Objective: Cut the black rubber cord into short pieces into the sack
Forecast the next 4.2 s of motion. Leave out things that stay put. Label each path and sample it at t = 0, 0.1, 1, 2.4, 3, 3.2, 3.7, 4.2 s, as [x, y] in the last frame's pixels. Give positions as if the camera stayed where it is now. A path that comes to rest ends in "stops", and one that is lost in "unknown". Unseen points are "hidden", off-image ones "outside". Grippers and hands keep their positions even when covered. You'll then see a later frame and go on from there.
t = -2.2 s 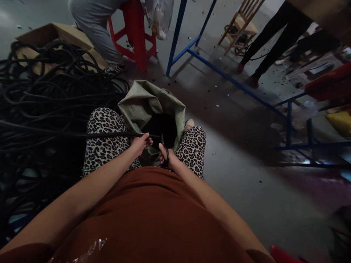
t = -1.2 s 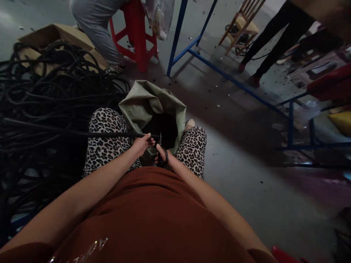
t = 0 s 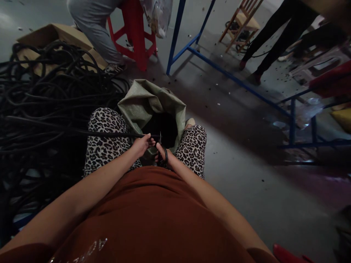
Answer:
black rubber cord: [88, 133] [88, 133] [89, 133] [120, 132] [96, 131] stops

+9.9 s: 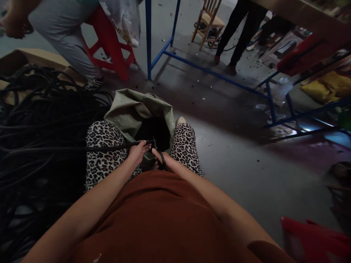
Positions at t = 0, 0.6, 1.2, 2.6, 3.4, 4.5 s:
black rubber cord: [87, 149] [89, 147] [98, 145] [88, 146] stops

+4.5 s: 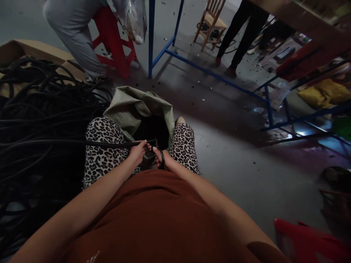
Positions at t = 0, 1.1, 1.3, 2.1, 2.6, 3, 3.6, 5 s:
black rubber cord: [86, 143] [87, 144] [87, 143] [105, 143] [90, 142] [88, 142] [87, 143] [87, 140]

